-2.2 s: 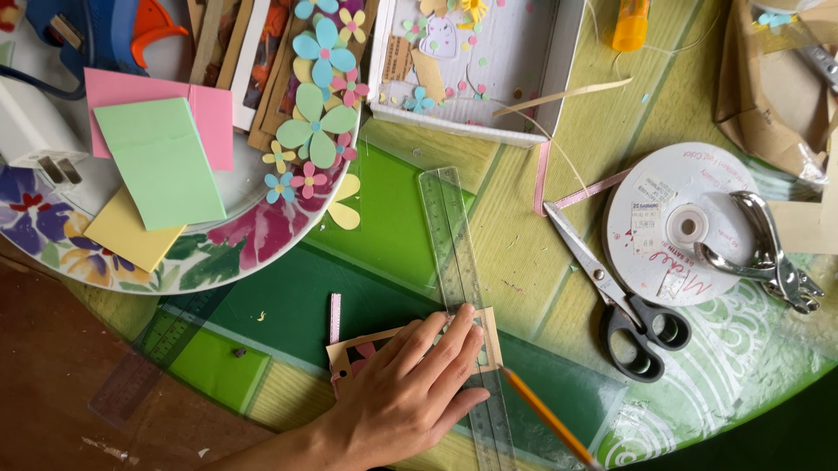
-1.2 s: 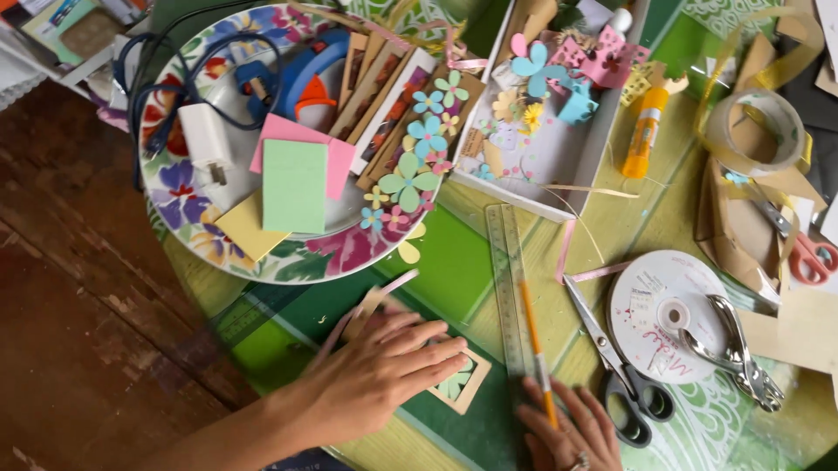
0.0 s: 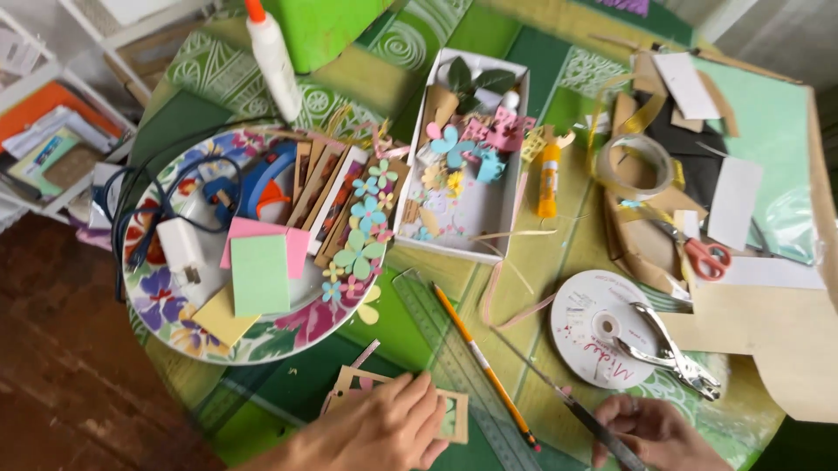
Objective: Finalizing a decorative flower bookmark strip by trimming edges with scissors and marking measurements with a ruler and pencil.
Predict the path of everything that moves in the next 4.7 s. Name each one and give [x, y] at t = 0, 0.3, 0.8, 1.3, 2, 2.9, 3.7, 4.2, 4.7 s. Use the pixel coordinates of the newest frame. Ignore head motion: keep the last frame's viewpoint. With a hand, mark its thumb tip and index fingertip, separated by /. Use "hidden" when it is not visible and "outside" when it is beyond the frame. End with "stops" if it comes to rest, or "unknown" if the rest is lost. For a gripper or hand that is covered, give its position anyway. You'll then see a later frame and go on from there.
flower bookmark strip: [399, 404] [419, 368] [477, 230] [403, 243] [427, 268] [422, 268] [419, 266] [420, 265] [435, 268]
black-handled scissors: [576, 408] [594, 362] [605, 233] [520, 327] [516, 329] [514, 324] [512, 315] [512, 312] [524, 321]
left hand: [441, 436]/[431, 409] [464, 444]/[467, 412] [506, 310]/[499, 302] [492, 275]/[490, 272] [508, 291]/[503, 295] [501, 284]/[496, 272] [499, 281]/[485, 263] [500, 282]/[488, 261] [513, 291]/[506, 302]
right hand: [609, 441]/[594, 432] [580, 421]/[555, 391] [543, 288]/[543, 298] [515, 385]/[479, 358] [501, 368]/[489, 351] [495, 358]/[492, 357] [492, 352]/[499, 366] [492, 351]/[498, 368] [507, 361]/[501, 361]

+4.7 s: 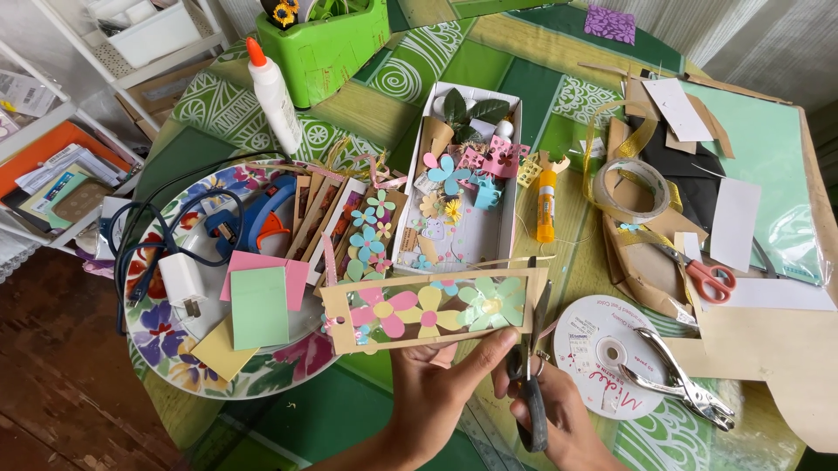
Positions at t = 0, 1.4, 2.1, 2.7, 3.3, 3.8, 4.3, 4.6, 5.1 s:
flower bookmark strip: [433, 310] [451, 329] [448, 327] [449, 326] [453, 275] [451, 282] [499, 323] [504, 318] [550, 304]
black-handled scissors: [529, 360] [546, 355] [541, 348] [539, 341] [540, 343] [609, 320] [658, 351] [633, 386] [576, 426]
left hand: [515, 335]/[508, 346] [529, 354]/[516, 325] [525, 346]/[523, 338] [524, 345]/[516, 315] [520, 325]/[526, 348] [517, 327]/[527, 328] [553, 370]/[549, 373] [556, 380]/[546, 349] [542, 363]/[547, 377]
right hand: [512, 404]/[507, 402] [527, 399]/[504, 374] [519, 388]/[516, 393] [515, 379]/[518, 399] [534, 391]/[502, 386] [589, 369]/[541, 351] [556, 362]/[557, 381] [566, 352]/[577, 349] [571, 377]/[593, 386]

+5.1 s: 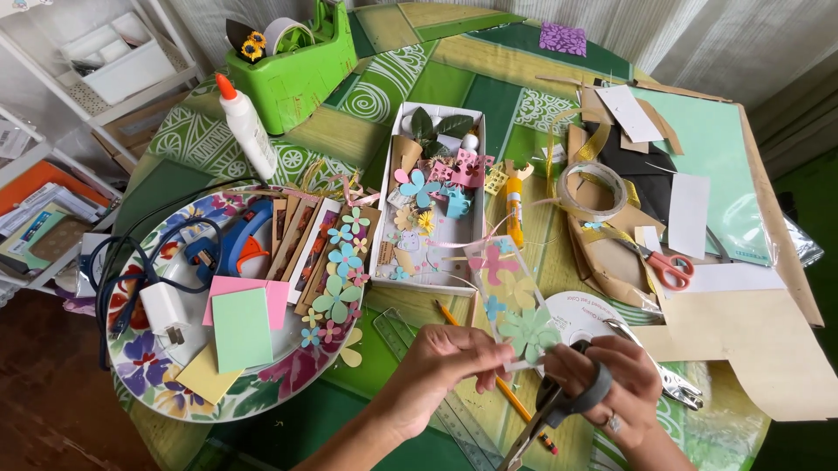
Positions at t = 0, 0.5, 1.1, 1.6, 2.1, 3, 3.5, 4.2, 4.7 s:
flower bookmark strip: [512, 301] [471, 273] [447, 422] [462, 385] [404, 302] [426, 318] [407, 311] [369, 299] [367, 303]
black-handled scissors: [546, 415] [633, 382] [591, 329] [604, 338] [552, 329] [460, 360] [463, 372] [473, 367] [529, 317]
left hand: [505, 355]/[512, 369] [505, 352]/[509, 346] [499, 378]/[508, 366] [506, 390]/[517, 323] [452, 321]/[463, 310] [480, 336]/[487, 326] [462, 330]/[460, 324] [436, 307]/[437, 293] [439, 306]/[438, 299]
right hand: [540, 369]/[558, 375] [575, 329]/[610, 335] [555, 366]/[520, 374] [529, 362]/[515, 344] [538, 372]/[503, 386] [486, 369]/[468, 360] [494, 392]/[452, 378] [479, 426]/[445, 366] [511, 364]/[510, 307]

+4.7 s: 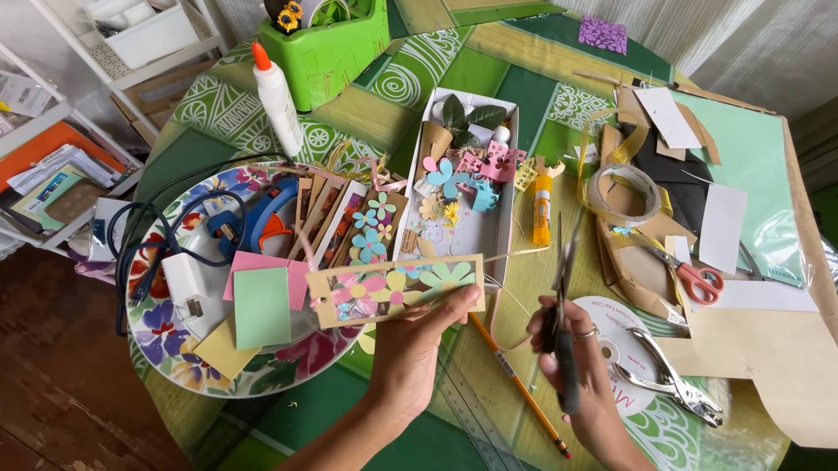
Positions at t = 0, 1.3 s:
flower bookmark strip: [397, 290] [458, 303]
black-handled scissors: [560, 318] [542, 346]
left hand: [471, 300]/[468, 292] [522, 340]/[518, 343]
right hand: [540, 364]/[539, 307] [538, 397]/[514, 333]

